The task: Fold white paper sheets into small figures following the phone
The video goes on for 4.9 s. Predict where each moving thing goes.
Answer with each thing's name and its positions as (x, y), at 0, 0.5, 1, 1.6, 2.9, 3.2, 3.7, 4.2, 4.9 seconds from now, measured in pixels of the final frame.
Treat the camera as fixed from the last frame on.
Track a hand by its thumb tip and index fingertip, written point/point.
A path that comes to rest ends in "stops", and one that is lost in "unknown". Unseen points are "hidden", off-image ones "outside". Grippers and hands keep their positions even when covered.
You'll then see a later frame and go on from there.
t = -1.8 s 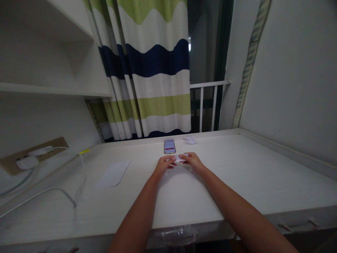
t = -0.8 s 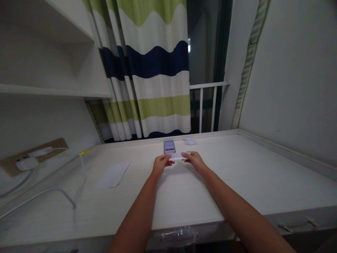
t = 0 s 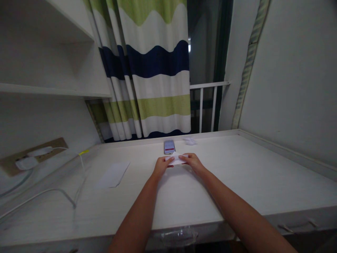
left hand: (175, 158)/(175, 159) (175, 157)/(175, 154) (175, 158)/(174, 152) (174, 157)/(175, 156) stops
right hand: (179, 157)/(180, 160) (179, 156)/(181, 156) (179, 156)/(182, 155) (181, 154)/(184, 154) (177, 160)/(180, 153) stops

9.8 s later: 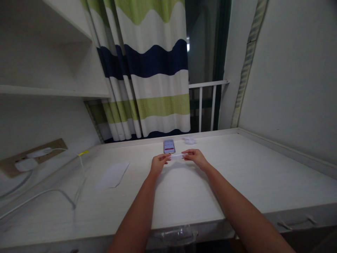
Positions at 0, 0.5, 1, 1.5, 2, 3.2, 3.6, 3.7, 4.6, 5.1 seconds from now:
folded white paper: (176, 156) (176, 157) (176, 162) (176, 163) (176, 163) (177, 164) (177, 165) (177, 165) (177, 160) (176, 157)
left hand: (170, 157)/(171, 155) (170, 157)/(170, 156) (175, 161)/(175, 161) (175, 161)/(175, 161) (174, 159)/(175, 161) (175, 159)/(175, 160) (175, 160)/(175, 161) (175, 160)/(175, 161) (172, 156)/(172, 158) (169, 155)/(171, 156)
right hand: (182, 156)/(182, 153) (183, 156)/(182, 155) (179, 160)/(178, 159) (179, 159)/(178, 159) (179, 159)/(177, 159) (179, 159)/(178, 160) (178, 160)/(177, 161) (178, 160)/(178, 161) (181, 154)/(181, 156) (183, 150)/(181, 155)

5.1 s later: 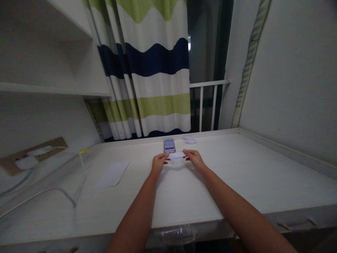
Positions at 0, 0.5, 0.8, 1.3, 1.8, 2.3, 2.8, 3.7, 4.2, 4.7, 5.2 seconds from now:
folded white paper: (176, 156) (176, 159) (176, 158) (176, 161) (177, 161) (177, 161) (178, 160) (182, 161) (179, 163) stops
left hand: (170, 154)/(171, 156) (174, 158)/(174, 158) (174, 157)/(174, 157) (178, 159)/(177, 159) (179, 162)/(176, 159) (178, 161)/(174, 156) (178, 162)/(175, 155) (182, 164)/(179, 156) (176, 165)/(179, 157) (175, 162)/(178, 157) (176, 159)/(175, 155)
right hand: (183, 150)/(182, 155) (181, 152)/(180, 156) (181, 151)/(180, 155) (179, 155)/(181, 153) (177, 159)/(179, 149) (177, 160)/(176, 151) (179, 159)/(178, 155) (181, 161)/(177, 158) (180, 160)/(177, 158) (177, 160)/(176, 158) (178, 165)/(173, 156)

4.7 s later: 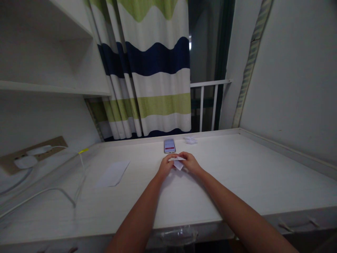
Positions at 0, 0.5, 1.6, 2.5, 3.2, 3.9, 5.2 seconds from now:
left hand: (175, 162)/(178, 158) (177, 159)/(175, 155) (180, 161)/(179, 162) (181, 161)/(174, 167) (180, 160)/(178, 166) (178, 157)/(178, 164) (175, 155)/(175, 162)

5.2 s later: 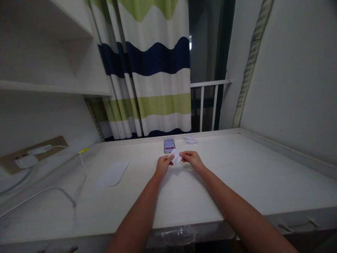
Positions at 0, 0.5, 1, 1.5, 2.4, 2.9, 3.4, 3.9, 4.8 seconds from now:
folded white paper: (176, 157) (176, 157) (174, 157) (174, 158) (176, 161) (177, 163) (177, 165) (178, 165) (176, 156)
left hand: (175, 155)/(175, 161) (178, 159)/(177, 157) (178, 162)/(176, 156) (176, 162)/(175, 155) (175, 158)/(172, 157) (176, 160)/(177, 158) (175, 161)/(176, 158) (179, 161)/(176, 158) (174, 156)/(172, 151)
right hand: (180, 154)/(179, 156) (179, 154)/(180, 156) (176, 160)/(179, 157) (177, 162)/(178, 154) (177, 159)/(179, 158) (179, 157)/(180, 157) (178, 157)/(178, 158) (177, 158)/(179, 159) (180, 157)/(181, 153)

